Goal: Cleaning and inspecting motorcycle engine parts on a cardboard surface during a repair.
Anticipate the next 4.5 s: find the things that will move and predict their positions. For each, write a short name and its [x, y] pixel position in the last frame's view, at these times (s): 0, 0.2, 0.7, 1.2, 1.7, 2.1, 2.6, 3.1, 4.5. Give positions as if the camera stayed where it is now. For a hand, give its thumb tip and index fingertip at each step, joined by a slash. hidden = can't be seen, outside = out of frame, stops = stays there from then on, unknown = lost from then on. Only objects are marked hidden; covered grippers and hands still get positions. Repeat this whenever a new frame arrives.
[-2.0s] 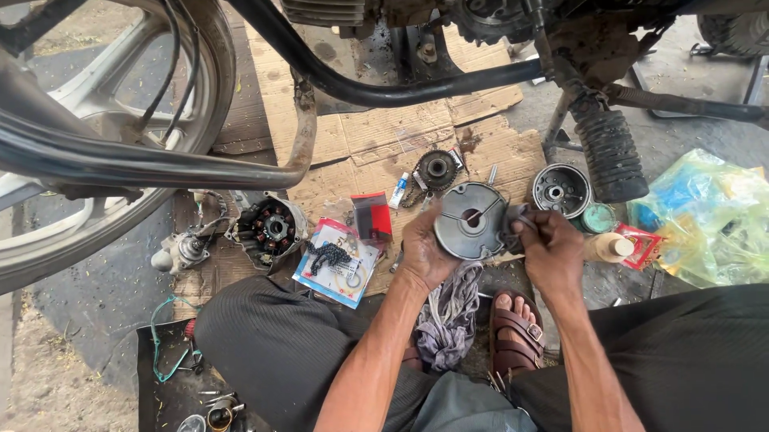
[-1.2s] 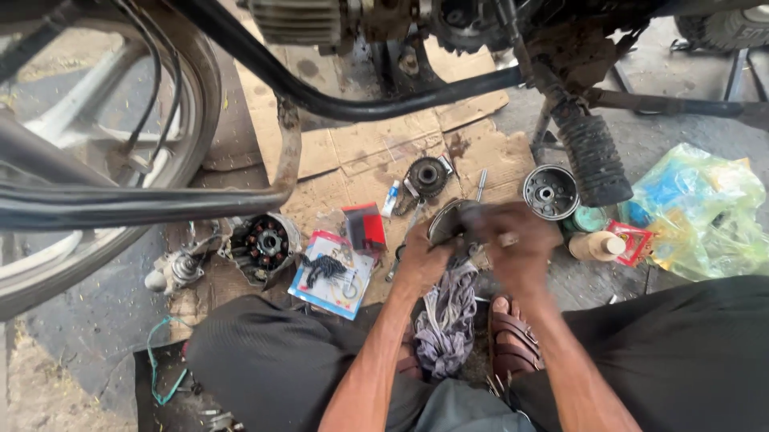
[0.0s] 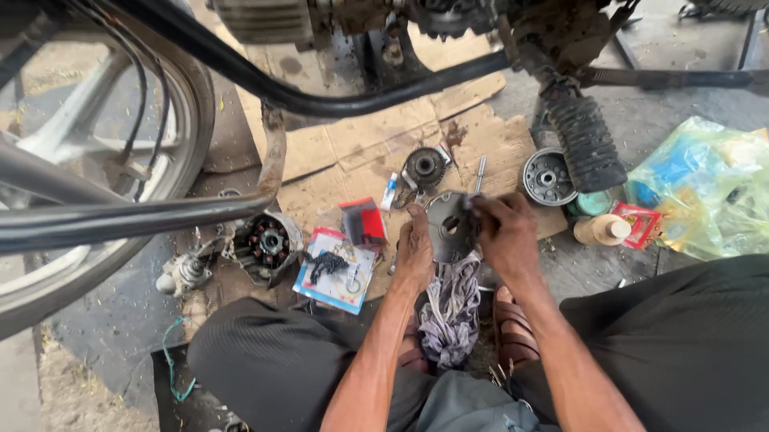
small grey wiping rag: [477, 211] [456, 214] [463, 216] [475, 213] [485, 204] [487, 206] [495, 226] [500, 228] hidden
left hand: [410, 211]/[431, 235] [413, 211]/[427, 225] [456, 243]/[457, 226] [455, 239]/[457, 204] [453, 239]/[456, 218] [443, 232]/[439, 210] [433, 228]/[432, 210] stops
right hand: [480, 217]/[471, 205] [478, 219]/[470, 207] [478, 218]/[463, 198] [478, 210]/[473, 196] [480, 213]/[477, 203] [483, 209]/[480, 203] [483, 217]/[483, 204] [486, 211]/[484, 211] [481, 220]/[479, 225]

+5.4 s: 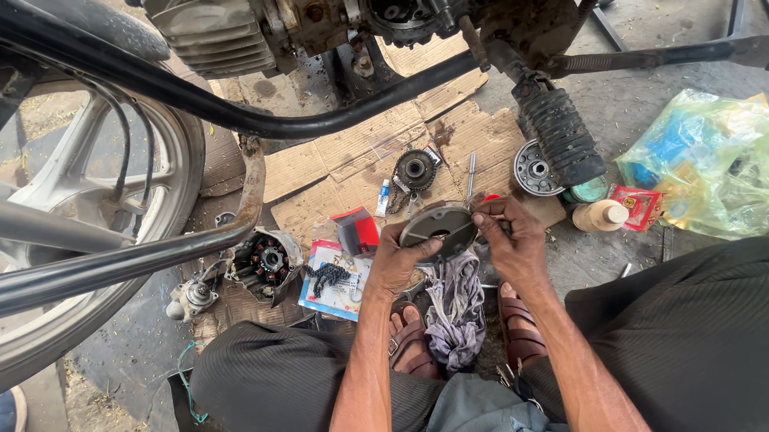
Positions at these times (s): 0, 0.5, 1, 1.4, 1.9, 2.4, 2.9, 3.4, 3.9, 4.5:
round grey metal plate with center hole: [440, 234] [459, 230] [464, 229] [477, 216] [472, 214] [443, 240] [453, 230] [443, 226] [445, 232] [440, 221]
small grey wiping rag: hidden [498, 229] [500, 245] [508, 244] [499, 249] [491, 232] [482, 213] [465, 209] [460, 207] [467, 211]
left hand: [439, 245]/[440, 224] [463, 245]/[477, 217] [454, 245]/[448, 206] [366, 221]/[391, 192] [429, 220]/[425, 209] [446, 241]/[448, 231] [457, 245]/[452, 228] [445, 237]/[442, 224] [443, 242]/[445, 222] [443, 230]/[432, 211]
right hand: [477, 217]/[479, 213] [510, 201]/[502, 207] [496, 221]/[497, 208] [505, 215]/[513, 206] [501, 210]/[504, 208] [454, 234]/[450, 224] [478, 217]/[476, 197] [471, 215]/[467, 206] [471, 220]/[453, 214] [469, 220]/[463, 208]

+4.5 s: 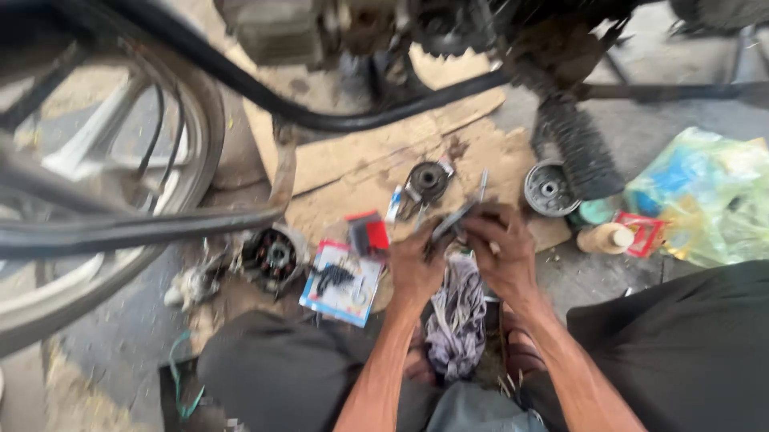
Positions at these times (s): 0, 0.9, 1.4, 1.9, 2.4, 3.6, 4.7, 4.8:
round grey metal plate with center hole: [448, 228] [447, 233] [436, 241] [415, 229] [427, 229] [438, 244] [450, 247] [449, 246]
small grey wiping rag: [475, 220] [486, 227] [480, 230] [452, 252] [434, 251] [493, 218] [485, 234] [486, 239]
left hand: [450, 237]/[441, 218] [441, 236]/[434, 206] [428, 227]/[430, 217] [388, 221]/[402, 212] [393, 223]/[428, 218] [416, 261]/[436, 229] [442, 286]/[449, 203] [440, 285]/[449, 203]
right hand: [476, 229]/[471, 216] [477, 227]/[477, 216] [467, 229]/[466, 222] [444, 253]/[444, 245] [438, 275]/[422, 261] [496, 211]/[491, 203] [485, 235]/[477, 226] [482, 231]/[478, 222]

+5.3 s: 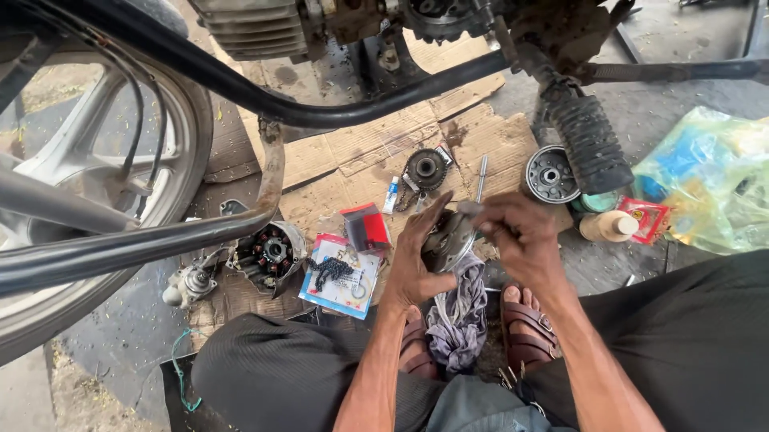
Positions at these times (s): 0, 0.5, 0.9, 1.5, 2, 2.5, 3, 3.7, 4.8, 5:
small grey wiping rag: [469, 216] [469, 219] [499, 221] [462, 232] [496, 226] [524, 249] [522, 242] [517, 241] [511, 257] [513, 256]
left hand: [451, 278]/[448, 192] [451, 281]/[443, 192] [439, 283]/[450, 192] [452, 280]/[451, 193] [451, 292]/[453, 196] [453, 283]/[450, 190] [454, 282]/[453, 191] [443, 288]/[451, 195] [434, 290]/[462, 201] [416, 285]/[461, 201]
right hand: [489, 226]/[476, 222] [489, 228]/[476, 223] [497, 225]/[496, 205] [485, 244]/[470, 244] [494, 219]/[487, 212] [489, 248]/[486, 227] [496, 230]/[496, 224] [523, 206]/[524, 209] [523, 205]/[511, 215] [530, 203]/[509, 215]

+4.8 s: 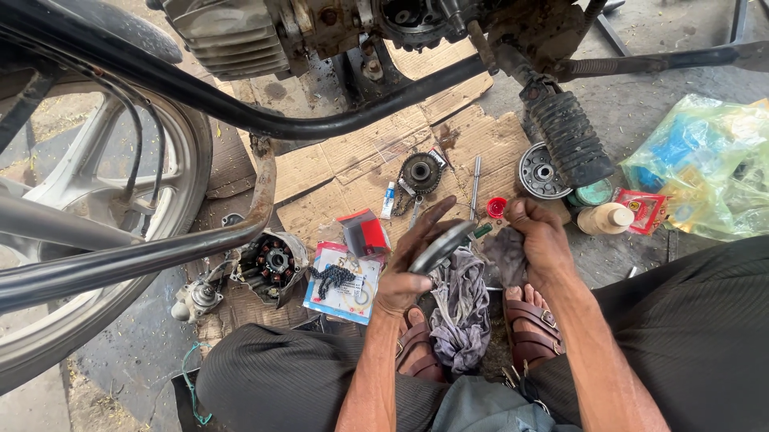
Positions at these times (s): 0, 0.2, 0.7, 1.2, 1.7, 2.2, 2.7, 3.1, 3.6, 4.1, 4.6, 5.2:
round grey metal plate with center hole: [441, 247] [436, 249] [430, 250] [419, 241] [439, 248] [419, 238] [433, 247] [431, 246] [412, 233] [396, 222] [404, 233] [410, 237]
small grey wiping rag: [505, 254] [505, 253] [496, 263] [530, 240] [506, 238] [504, 254] [495, 266] [486, 277] [474, 265] [434, 298] [444, 248] [448, 219]
left hand: [425, 290]/[450, 201] [407, 286]/[450, 201] [387, 262]/[442, 213] [381, 254]/[415, 217] [399, 259]/[433, 229] [384, 251]/[415, 215] [392, 251]/[426, 223] [388, 249]/[422, 223] [374, 243]/[399, 209] [362, 243]/[383, 201] [383, 219]/[396, 198] [392, 251]/[405, 187]
right hand: [513, 202]/[503, 212] [518, 199]/[499, 212] [487, 226]/[485, 227] [554, 198]/[558, 200] [476, 228]/[480, 223] [515, 209]/[514, 214] [480, 227]/[475, 228] [478, 224]/[473, 229] [471, 234]/[468, 238] [424, 291]/[429, 299] [439, 252]/[441, 232] [450, 222]/[442, 204]

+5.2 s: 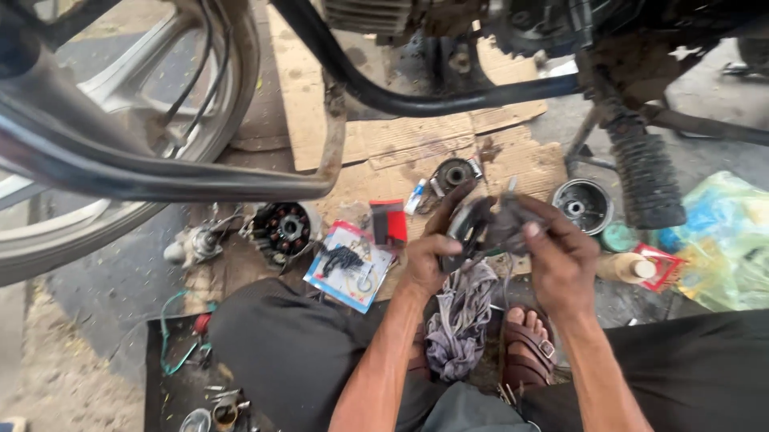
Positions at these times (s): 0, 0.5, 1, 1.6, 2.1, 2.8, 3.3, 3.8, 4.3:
round grey metal plate with center hole: [464, 233] [469, 235] [483, 244] [488, 246] [478, 243] [490, 258] [487, 275] [487, 282] [473, 249]
small grey wiping rag: [509, 226] [486, 221] [536, 234] [535, 241] [500, 250] [516, 256] [541, 251] [551, 252] [513, 241]
left hand: [446, 241]/[469, 184] [472, 270]/[473, 189] [480, 288]/[483, 190] [484, 289]/[487, 192] [493, 279]/[474, 190] [502, 301]/[501, 228] [443, 279]/[519, 203] [431, 267]/[539, 223] [417, 247]/[509, 198]
right hand: [511, 230]/[508, 209] [517, 243]/[493, 233] [540, 226]/[532, 209] [532, 232]/[527, 220] [526, 267]/[501, 254] [525, 251]/[523, 246] [556, 233]/[554, 226] [565, 240]/[556, 219] [482, 286]/[493, 271]

